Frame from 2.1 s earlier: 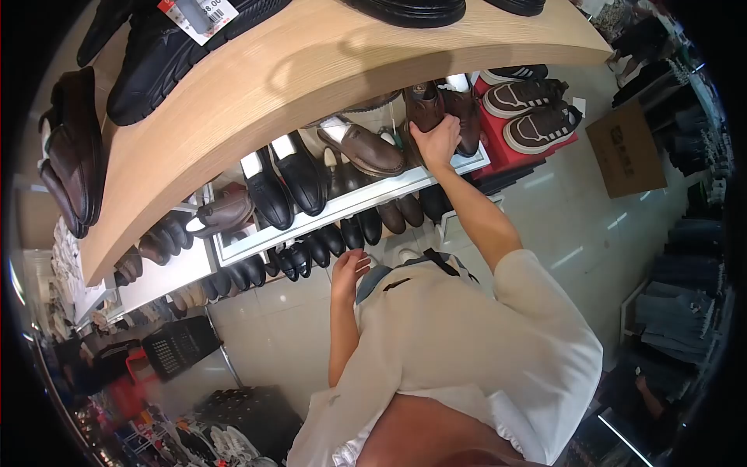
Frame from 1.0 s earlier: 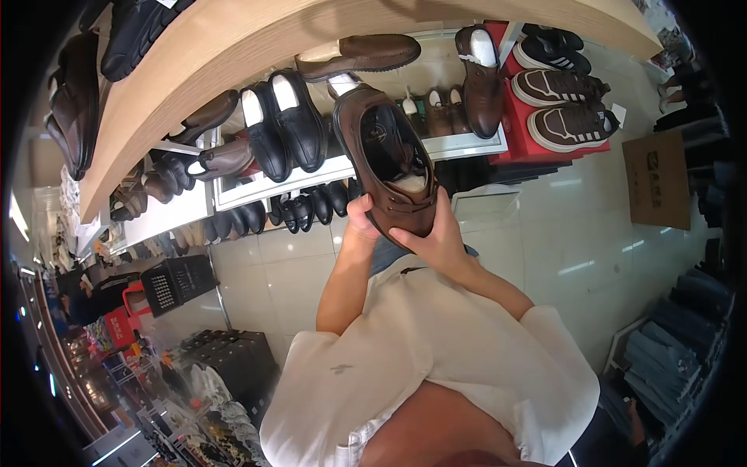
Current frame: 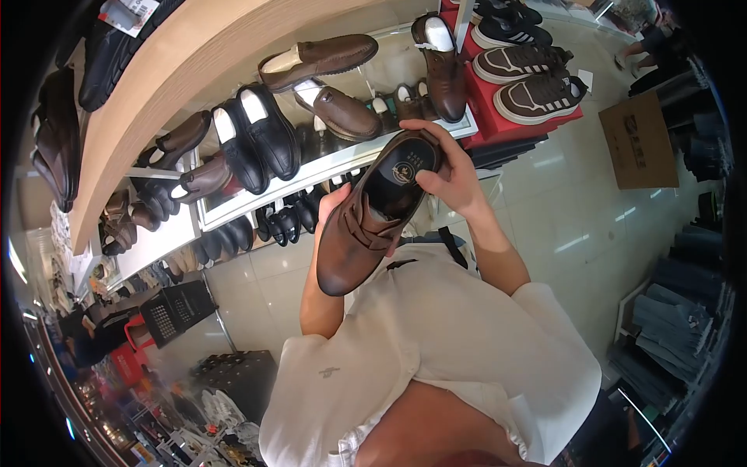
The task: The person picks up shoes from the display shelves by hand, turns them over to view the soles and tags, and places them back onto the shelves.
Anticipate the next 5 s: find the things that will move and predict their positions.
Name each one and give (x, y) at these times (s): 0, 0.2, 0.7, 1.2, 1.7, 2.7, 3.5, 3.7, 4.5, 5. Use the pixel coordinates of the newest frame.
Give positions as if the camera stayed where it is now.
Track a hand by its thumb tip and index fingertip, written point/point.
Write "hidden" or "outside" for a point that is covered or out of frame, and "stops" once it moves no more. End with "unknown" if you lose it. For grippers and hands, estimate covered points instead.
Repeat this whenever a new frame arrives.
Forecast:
brown leather lace-up shoe: (373, 214) (367, 218) (377, 205) (375, 154) (415, 93) (393, 78) (386, 94) stops
black leather loafer with price tag: (271, 132) (271, 132) (271, 132) (271, 132) (271, 132) (271, 132) (271, 132) (270, 130) (244, 220) (271, 284)
left hand: (350, 181)/(397, 194) (341, 189)/(389, 202) (346, 182)/(382, 186) (346, 150)/(373, 142) (373, 154)/(381, 150) (329, 257)/(336, 255) (289, 264)/(276, 267) (255, 227)/(244, 226) (208, 260)/(219, 215) (256, 326)/(239, 269)
right hand: (419, 176)/(411, 125) (412, 181)/(400, 127) (415, 154)/(399, 121) (412, 154)/(413, 134) (410, 132)/(439, 118) (398, 128)/(422, 94) (296, 187)/(305, 155) (260, 160)/(284, 122) (254, 257)/(256, 221) (283, 315)/(284, 283)

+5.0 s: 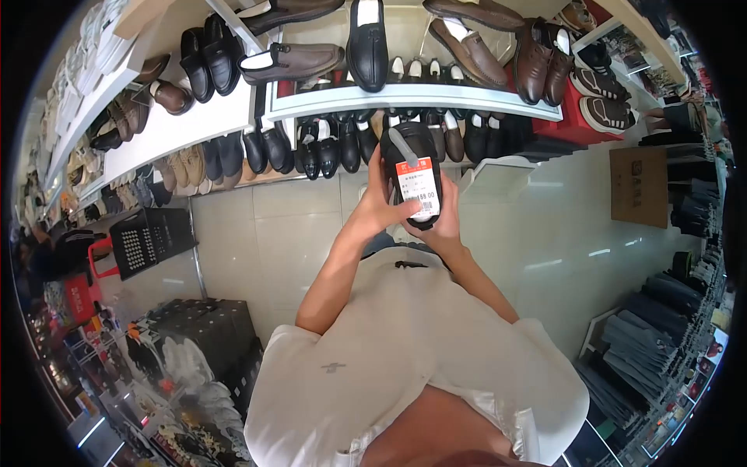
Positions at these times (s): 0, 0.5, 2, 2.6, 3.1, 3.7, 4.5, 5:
black leather loafer with price tag: (411, 173) (394, 218) (295, 179) (417, 78) (409, 61) (405, 46) (391, 48) (391, 48)
left hand: (419, 206)/(382, 142) (414, 246)/(360, 204) (245, 187)/(256, 178) (285, 144)/(289, 148) (314, 139)/(314, 144) (312, 155)/(317, 157) (193, 281)/(199, 275) (167, 277)/(174, 271)
right hand: (400, 218)/(442, 170) (399, 266)/(421, 214) (283, 208)/(310, 160) (399, 93)/(437, 73) (396, 41)/(419, 27) (392, 40)/(423, 27) (208, 171)/(212, 156) (157, 185)/(171, 179)

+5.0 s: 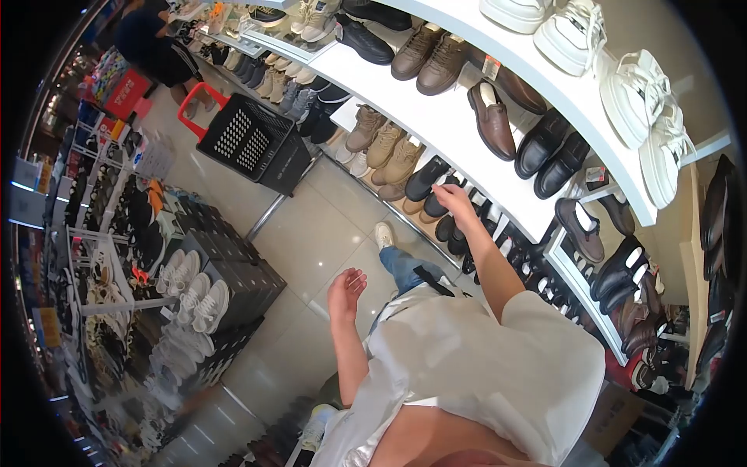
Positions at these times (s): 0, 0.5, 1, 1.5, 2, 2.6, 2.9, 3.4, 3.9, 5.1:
brown lace-up sneaker: (444, 64) (435, 72) (429, 83) (383, 89) (338, 63) (328, 63) (318, 62) (323, 67) (349, 69) (432, 68)
left hand: (346, 272)/(353, 270) (309, 154)/(317, 156) (317, 108)/(324, 114) (340, 78)/(351, 88) (337, 52)/(347, 53) (321, 52)/(343, 63) (338, 54)/(352, 67) (341, 59)/(352, 71) (338, 74)/(359, 55) (315, 94)/(321, 102)
right hand: (434, 186)/(437, 189) (427, 69)/(441, 77) (433, 68)/(449, 72) (365, 97)/(389, 109) (318, 86)/(346, 98) (309, 88)/(354, 75) (307, 63)/(339, 50) (317, 69)/(342, 61) (336, 84)/(361, 80) (411, 66)/(449, 75)

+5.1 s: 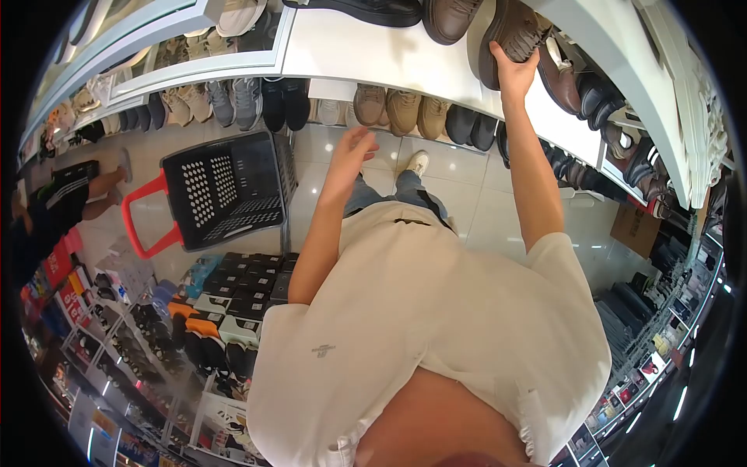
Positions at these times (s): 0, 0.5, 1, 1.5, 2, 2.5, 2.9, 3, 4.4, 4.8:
brown lace-up sneaker: (511, 39) (492, 42) (505, 45) stops
white and beige sneaker: hidden hidden (703, 200) (703, 200) (703, 200) (712, 196) (714, 194) (716, 214) (656, 256) (655, 255)
left hand: (371, 134)/(366, 128) (361, 147)/(360, 144) (404, 138)/(397, 137) (475, 193)/(466, 191) (563, 239)/(558, 227) (610, 234)/(608, 227) (618, 224)/(616, 217) (625, 236)/(627, 216) (645, 273)/(649, 230) (646, 272)/(648, 235)
right hand: (490, 42)/(530, 45) (471, 47)/(514, 56) (452, 192)/(472, 185) (480, 239)/(486, 233) (571, 230)/(569, 225) (699, 202)/(708, 215) (704, 201)/(710, 215) (701, 220)/(707, 238) (646, 291)/(655, 289) (650, 285)/(654, 284)

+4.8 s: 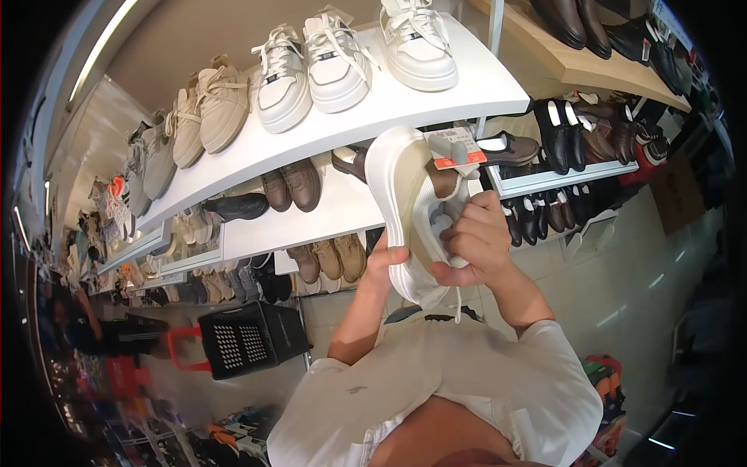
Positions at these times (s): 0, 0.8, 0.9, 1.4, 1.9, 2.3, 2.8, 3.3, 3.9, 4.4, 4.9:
white and beige sneaker: (420, 216) (437, 214) (447, 213) (448, 199) (538, 72) (476, 22) (471, 37) (473, 41) (473, 40) (481, 44) (481, 44)
left hand: (402, 250)/(427, 207) (425, 259)/(424, 208) (426, 261)/(423, 207) (437, 240)/(447, 199) (422, 162)/(406, 119) (400, 150)/(383, 108) (400, 148)/(385, 105) (426, 190)/(395, 148) (402, 306)/(388, 302) (387, 332)/(384, 335) (376, 353)/(374, 357)
right hand: (430, 259)/(456, 248) (482, 248)/(479, 238) (485, 252)/(478, 233) (436, 278)/(458, 228) (498, 145)/(546, 115) (463, 61)/(518, 38) (465, 62)/(501, 41) (466, 61)/(501, 39) (466, 74)/(488, 42) (491, 162)/(517, 142) (490, 394)/(492, 396)

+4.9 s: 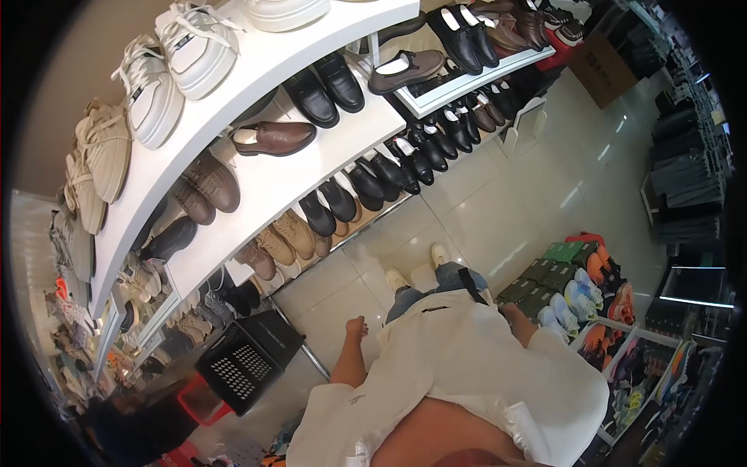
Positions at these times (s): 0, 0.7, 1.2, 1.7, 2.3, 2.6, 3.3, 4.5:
black leather loafer: (456, 41) (456, 41) (456, 41) (457, 37) (472, 40) (503, 63) (518, 65) (527, 70)
left hand: (363, 317)/(364, 322) (450, 219)/(447, 222) (493, 151)/(494, 153) (465, 128)/(463, 130) (504, 107)/(498, 112) (517, 66)/(494, 70) (526, 68)/(511, 68) (525, 71)/(524, 74)
right hand: (491, 309)/(494, 310) (531, 260)/(533, 266) (510, 153)/(509, 155) (473, 63)/(481, 55) (487, 55)/(479, 51) (541, 87)/(512, 73) (532, 68)/(520, 62) (528, 50)/(506, 46)

